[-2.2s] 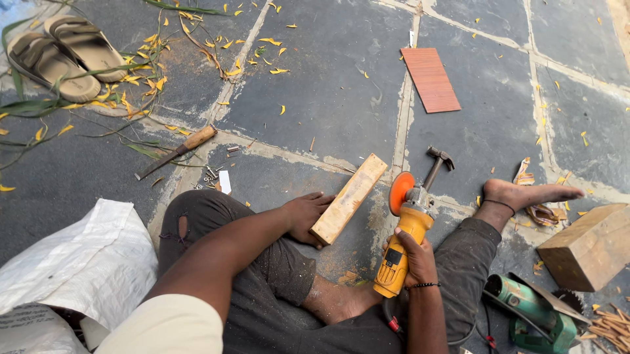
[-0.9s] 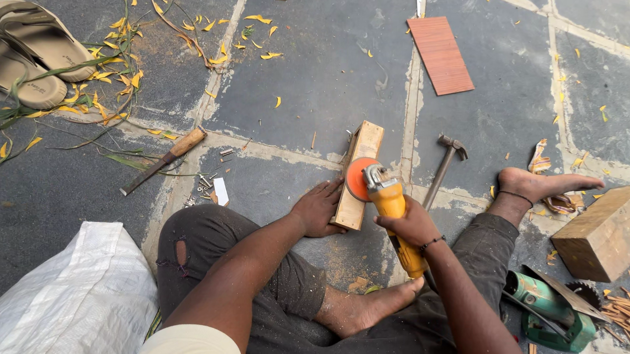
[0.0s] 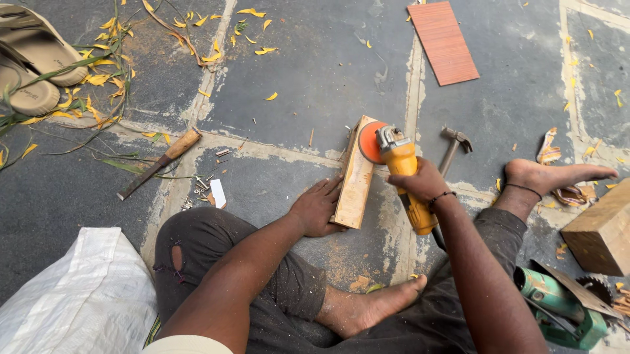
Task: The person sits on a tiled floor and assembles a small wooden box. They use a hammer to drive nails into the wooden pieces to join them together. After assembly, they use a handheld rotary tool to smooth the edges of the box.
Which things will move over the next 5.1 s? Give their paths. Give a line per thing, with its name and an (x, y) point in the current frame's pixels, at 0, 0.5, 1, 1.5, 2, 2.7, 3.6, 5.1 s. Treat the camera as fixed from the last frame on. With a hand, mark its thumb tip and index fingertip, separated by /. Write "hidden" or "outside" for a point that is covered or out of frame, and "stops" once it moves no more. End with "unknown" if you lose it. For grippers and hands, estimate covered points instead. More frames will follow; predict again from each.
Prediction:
yellow angle grinder with orange disc: (405, 177) (400, 225) (391, 255) (389, 253) (407, 206) (404, 210) (396, 248) (397, 249)
right hand: (389, 181)/(400, 171) (383, 233)/(396, 216) (377, 263)/(390, 243) (375, 263)/(387, 242) (390, 213)/(399, 201) (388, 220)/(400, 204) (382, 255)/(394, 236) (381, 257)/(391, 236)

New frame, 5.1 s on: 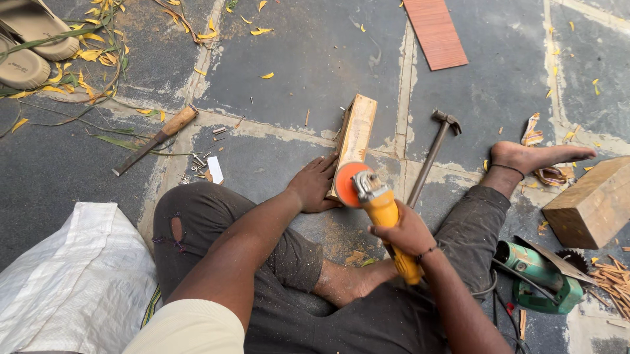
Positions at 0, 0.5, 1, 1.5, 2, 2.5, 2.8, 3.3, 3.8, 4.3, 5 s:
small narrow wooden box: (353, 148) (347, 151) (347, 148) (351, 145) (347, 147) (345, 147) (350, 144) (356, 147) (357, 158) (359, 163) (360, 169)
yellow angle grinder with orange disc: (387, 222) (386, 150) (390, 164) (386, 219) (391, 173) (391, 141) (388, 188) (399, 249) (447, 270) (449, 273) (431, 263)
left hand: (344, 204)/(347, 171) (340, 205)/(343, 172) (341, 204)/(344, 171) (342, 203)/(342, 169) (340, 202)/(343, 170) (339, 199)/(341, 166) (343, 201)/(346, 165) (341, 207)/(343, 159) (343, 214)/(361, 193) (348, 196)/(368, 195) (375, 196)/(343, 159)
right hand: (372, 229)/(382, 211) (372, 154)/(383, 145) (376, 172)/(388, 161) (369, 229)/(379, 210) (377, 180)/(385, 169) (376, 148)/(383, 139) (373, 197)/(383, 180) (383, 257)/(393, 236) (453, 269)/(433, 251) (458, 269)/(436, 254) (436, 260)/(417, 247)

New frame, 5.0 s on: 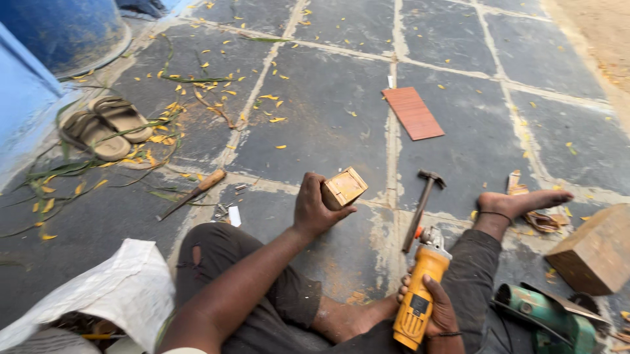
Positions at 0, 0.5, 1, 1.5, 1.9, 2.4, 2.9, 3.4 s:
small narrow wooden box: (341, 191) (338, 188) (333, 196) (364, 186) (333, 202) (317, 204) (327, 205) (338, 184)
yellow angle grinder with orange disc: (424, 283) (427, 238) (389, 207) (448, 186) (449, 269) (429, 271) (429, 278) (426, 263)
left hand: (355, 212)/(327, 183) (339, 208)/(323, 184) (343, 208)/(326, 181) (362, 207)/(344, 181) (330, 190)/(312, 191) (329, 214)/(320, 190) (341, 238)/(342, 227) (350, 202)/(333, 192)
right hand: (427, 278)/(411, 270) (414, 243)/(416, 236) (369, 215)/(381, 203) (412, 226)/(421, 221) (446, 263)/(437, 256) (433, 265)/(417, 256) (432, 269)/(417, 263) (426, 256)/(415, 251)

